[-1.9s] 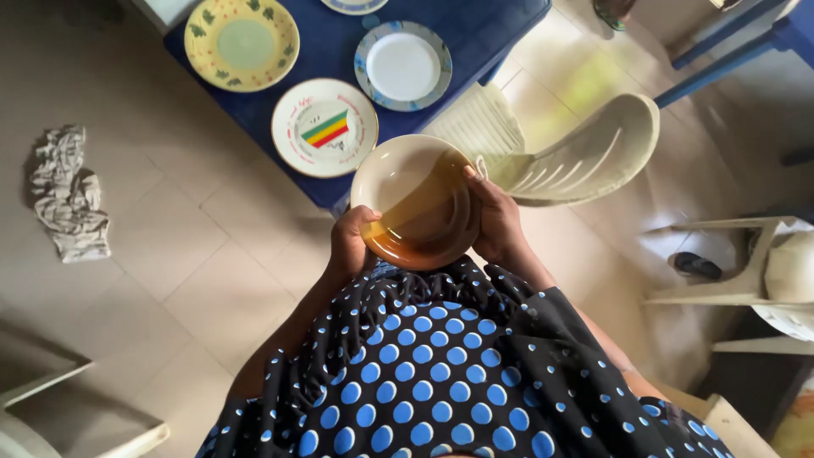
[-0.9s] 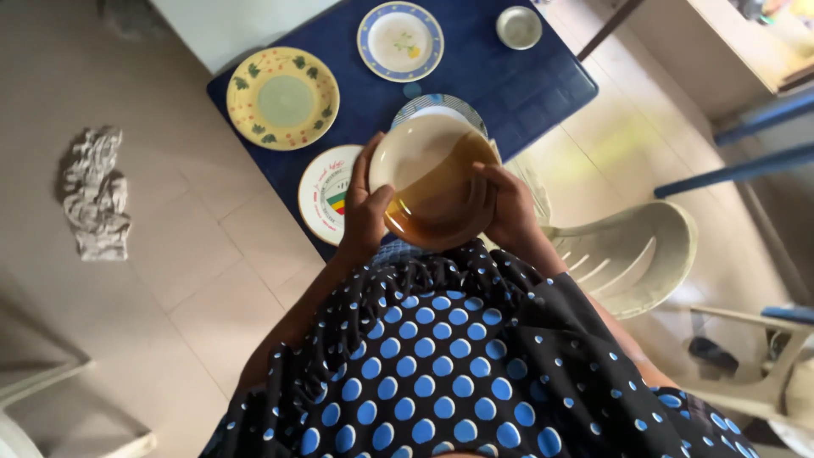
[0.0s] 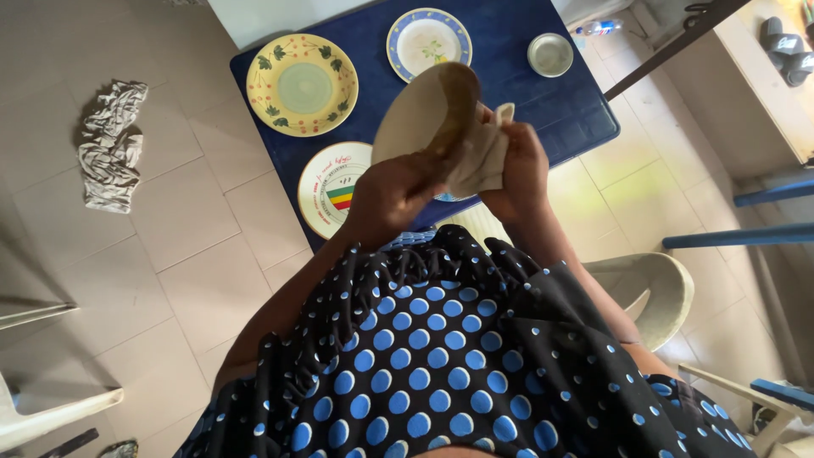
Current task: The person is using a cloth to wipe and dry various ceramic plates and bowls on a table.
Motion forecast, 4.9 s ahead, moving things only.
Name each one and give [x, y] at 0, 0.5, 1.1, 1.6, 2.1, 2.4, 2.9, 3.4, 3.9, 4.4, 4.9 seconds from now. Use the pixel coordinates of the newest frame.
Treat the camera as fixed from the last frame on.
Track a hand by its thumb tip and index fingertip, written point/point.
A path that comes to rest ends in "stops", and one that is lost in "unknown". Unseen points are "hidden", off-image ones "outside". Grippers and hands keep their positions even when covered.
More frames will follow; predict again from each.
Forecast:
brown and cream ceramic bowl: [426, 127] [411, 129] [428, 144] [420, 123] [398, 122] [388, 117] [376, 122] [401, 131] [405, 135] [418, 160] [437, 165]
small beige wiping cloth: [483, 155] [435, 145] [476, 131] [454, 182] [425, 136] [396, 158] [454, 142] [449, 140] [468, 142] [440, 143] [486, 144]
left hand: [441, 190]/[446, 168] [407, 164]/[408, 140] [420, 198]/[428, 174] [418, 176]/[424, 167] [390, 153]/[400, 128] [354, 144]/[392, 132] [314, 137]/[349, 99] [362, 155]/[386, 126] [371, 172]/[391, 148] [406, 202]/[421, 180] [404, 219]/[424, 193]
right hand: [509, 122]/[477, 110] [437, 176]/[448, 152] [486, 109]/[481, 100] [457, 151]/[446, 140] [428, 140]/[427, 120] [403, 184]/[385, 180] [461, 164]/[455, 157] [452, 163]/[438, 151] [473, 134]/[479, 121] [458, 167]/[446, 154] [488, 120]/[487, 112]

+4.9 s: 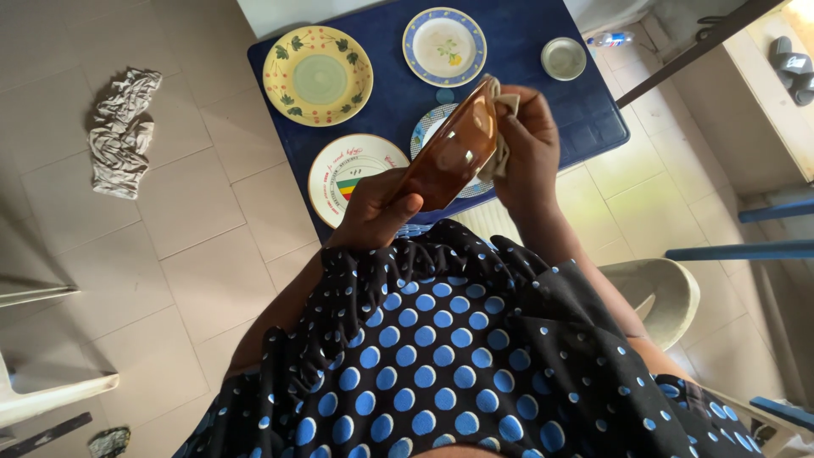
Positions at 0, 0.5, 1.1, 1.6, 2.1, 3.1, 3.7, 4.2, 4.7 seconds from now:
brown and cream ceramic bowl: [452, 146] [461, 111] [418, 115] [400, 106] [385, 112] [417, 129] [435, 140] [443, 112] [406, 109]
small beige wiping cloth: [500, 131] [463, 190] [459, 149] [422, 154] [453, 137] [489, 121] [487, 126] [456, 191] [452, 162]
left hand: [417, 198]/[436, 176] [440, 181]/[444, 143] [407, 152]/[423, 130] [359, 131]/[393, 107] [325, 124]/[357, 88] [369, 146]/[396, 117] [404, 178]/[424, 165] [418, 176]/[433, 154] [389, 155]/[410, 138]
right hand: [503, 107]/[502, 99] [466, 156]/[444, 153] [466, 140]/[472, 125] [419, 192]/[403, 183] [463, 169]/[453, 161] [495, 112]/[500, 97] [489, 100]/[484, 88] [454, 151]/[437, 138] [467, 141]/[473, 123]

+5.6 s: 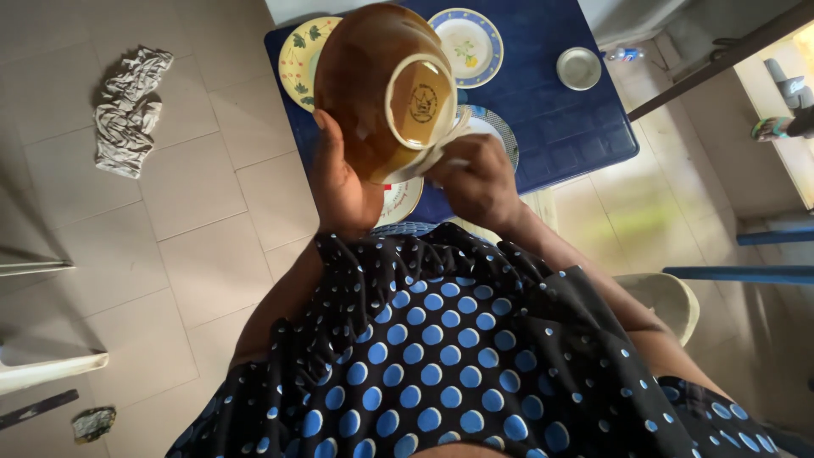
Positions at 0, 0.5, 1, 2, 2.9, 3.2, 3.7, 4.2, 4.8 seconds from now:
brown and cream ceramic bowl: [384, 93] [396, 118] [413, 117] [410, 118] [412, 125] [414, 126] [415, 121] [412, 117] [426, 122]
small beige wiping cloth: [439, 148] [478, 124] [492, 144] [433, 98] [414, 165] [406, 106] [405, 184] [427, 112] [420, 110]
left hand: [318, 118]/[353, 74] [325, 118]/[368, 92] [323, 110]/[360, 90] [380, 161]/[392, 116] [347, 138]/[381, 106] [359, 147]/[386, 115] [349, 143]/[387, 112] [351, 140]/[383, 108] [356, 138]/[396, 106]
right hand: [439, 172]/[433, 174] [476, 102]/[477, 87] [463, 127]/[458, 100] [434, 114]/[421, 68] [433, 180]/[422, 179] [419, 117]/[409, 104] [413, 186]/[401, 173] [439, 131]/[426, 120] [419, 102]/[425, 80]

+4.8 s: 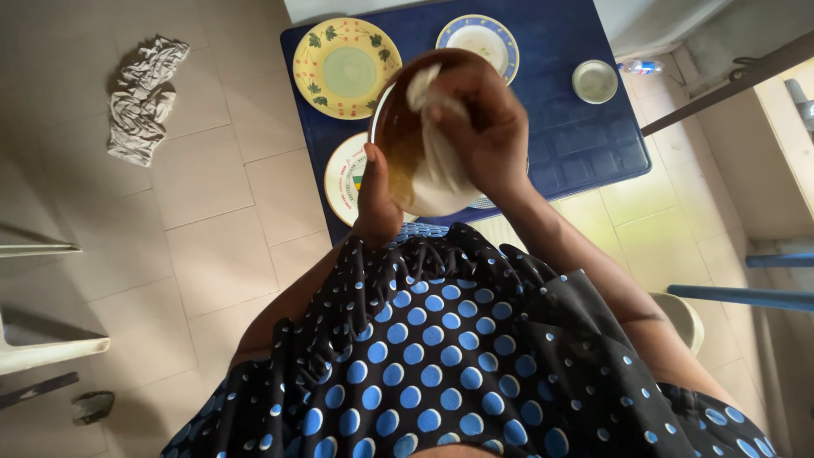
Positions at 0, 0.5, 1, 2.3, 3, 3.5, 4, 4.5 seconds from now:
brown and cream ceramic bowl: [438, 131] [440, 135] [428, 130] [405, 123] [407, 131] [424, 140] [425, 146] [447, 160]
small beige wiping cloth: [432, 121] [407, 195] [431, 144] [461, 83] [419, 157] [420, 132] [396, 208] [396, 128]
left hand: [366, 145]/[408, 113] [360, 146]/[417, 133] [352, 141]/[399, 118] [329, 149]/[371, 112] [348, 162]/[368, 134] [357, 158]/[400, 125] [345, 156]/[399, 132] [372, 159]/[406, 123]
right hand: [431, 113]/[439, 92] [406, 195]/[397, 182] [458, 156]/[443, 155] [480, 95]/[461, 82] [423, 182]/[411, 170] [423, 133]/[427, 112] [399, 218]/[391, 206] [407, 146]/[400, 139]

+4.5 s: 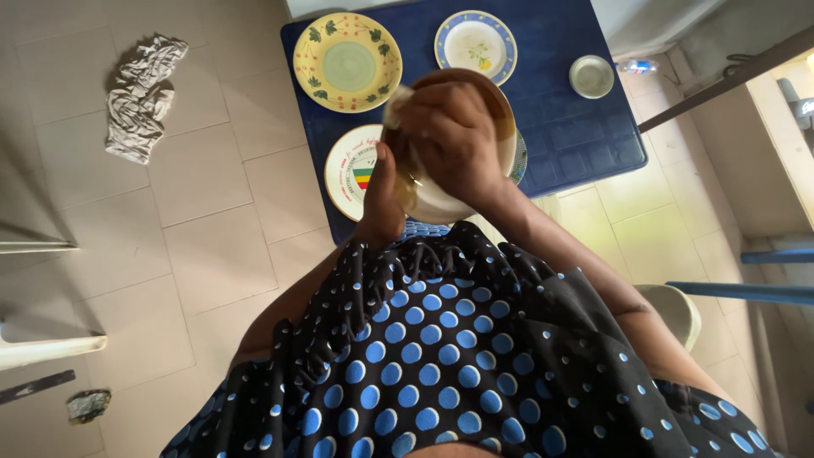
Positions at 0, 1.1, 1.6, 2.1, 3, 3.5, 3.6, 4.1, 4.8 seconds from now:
brown and cream ceramic bowl: [449, 145] [421, 126] [436, 140] [426, 131] [413, 121] [409, 108] [415, 107] [454, 133] [478, 167]
small beige wiping cloth: [401, 108] [428, 176] [406, 165] [424, 164] [407, 174] [414, 172] [447, 169] [490, 196] [493, 213]
left hand: [375, 143]/[408, 110] [348, 148]/[388, 116] [363, 153]/[406, 125] [351, 151]/[396, 126] [348, 145]/[380, 118] [343, 131]/[375, 106] [347, 124]/[382, 102] [394, 114]/[425, 101] [449, 162]/[446, 163]
right hand: [410, 127]/[405, 119] [424, 169]/[420, 154] [404, 166]/[400, 149] [437, 186]/[424, 182] [416, 186]/[402, 174] [435, 187]/[423, 174] [449, 172]/[443, 162] [487, 151]/[490, 142] [497, 182]/[500, 179]

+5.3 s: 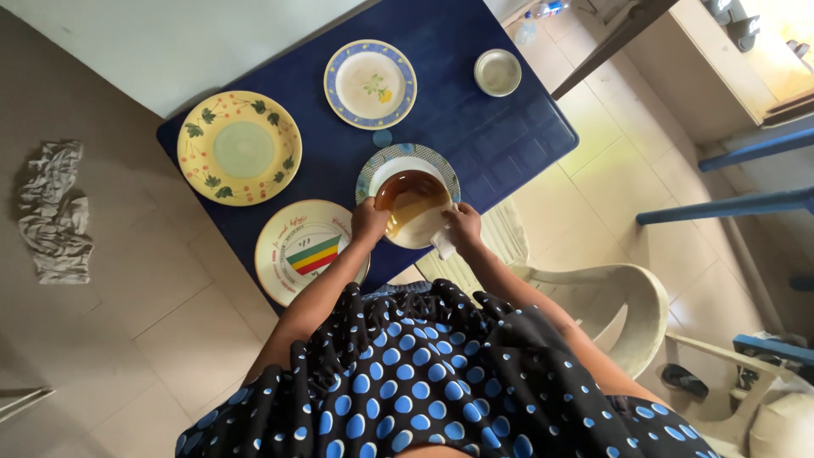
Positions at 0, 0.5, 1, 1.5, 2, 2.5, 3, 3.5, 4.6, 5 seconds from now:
small beige wiping cloth: [444, 240] [441, 231] [443, 230] [440, 240] [412, 261] [385, 274] [349, 264] [374, 301] outside outside
left hand: [386, 210]/[383, 205] [379, 200]/[378, 194] [379, 200]/[376, 191] [370, 211]/[366, 201] [323, 240]/[315, 233] [280, 273]/[265, 263] [344, 268]/[356, 259] [363, 295]/[371, 286] outside outside
right hand: [444, 211]/[446, 206] [441, 203]/[443, 201] [446, 200]/[448, 197] [442, 212]/[444, 209] [408, 233]/[408, 232] [377, 250]/[378, 253] [347, 239]/[344, 235] [368, 313]/[384, 291] outside outside

